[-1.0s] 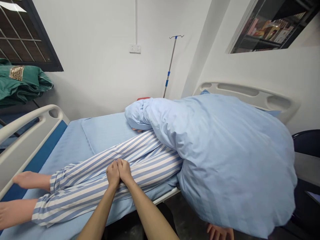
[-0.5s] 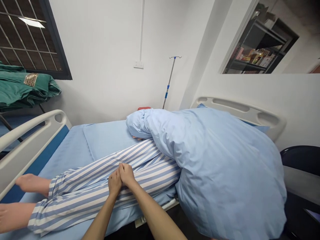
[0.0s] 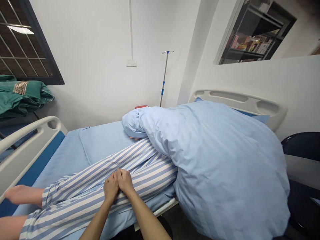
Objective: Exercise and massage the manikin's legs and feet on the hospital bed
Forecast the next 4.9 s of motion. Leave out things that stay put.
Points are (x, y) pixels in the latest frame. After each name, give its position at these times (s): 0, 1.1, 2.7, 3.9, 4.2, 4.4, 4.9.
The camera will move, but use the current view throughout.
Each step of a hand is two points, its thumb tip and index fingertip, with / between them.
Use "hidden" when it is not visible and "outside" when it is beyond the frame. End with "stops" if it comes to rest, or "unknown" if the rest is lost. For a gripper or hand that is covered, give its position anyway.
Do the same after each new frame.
right hand: (119, 169)/(116, 177) (123, 166)/(121, 174) (129, 165)/(128, 172) (139, 160)/(138, 169) (138, 160)/(138, 169) (137, 160)/(136, 169) (141, 162)/(139, 170)

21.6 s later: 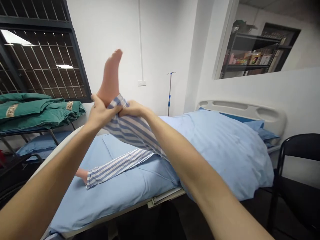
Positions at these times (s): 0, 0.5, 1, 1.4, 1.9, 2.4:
manikin's left leg in striped pajamas: (140, 133) (122, 138) (123, 168) (126, 184) (125, 183) (123, 182)
right hand: (119, 115)/(119, 112) (105, 125)/(105, 122) (61, 164)/(62, 168) (63, 192)/(69, 195) (110, 175)/(112, 172) (137, 165)/(139, 164)

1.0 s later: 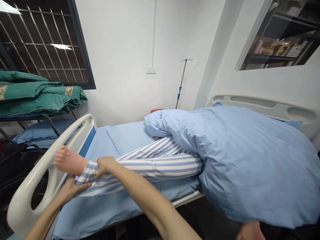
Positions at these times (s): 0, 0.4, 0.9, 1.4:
manikin's left leg in striped pajamas: (140, 171) (138, 185) stops
left hand: (90, 180)/(84, 167) (95, 202)/(94, 201) unknown
right hand: (61, 165)/(62, 170) (65, 195)/(72, 197) (121, 176)/(122, 171) (150, 164)/(152, 164)

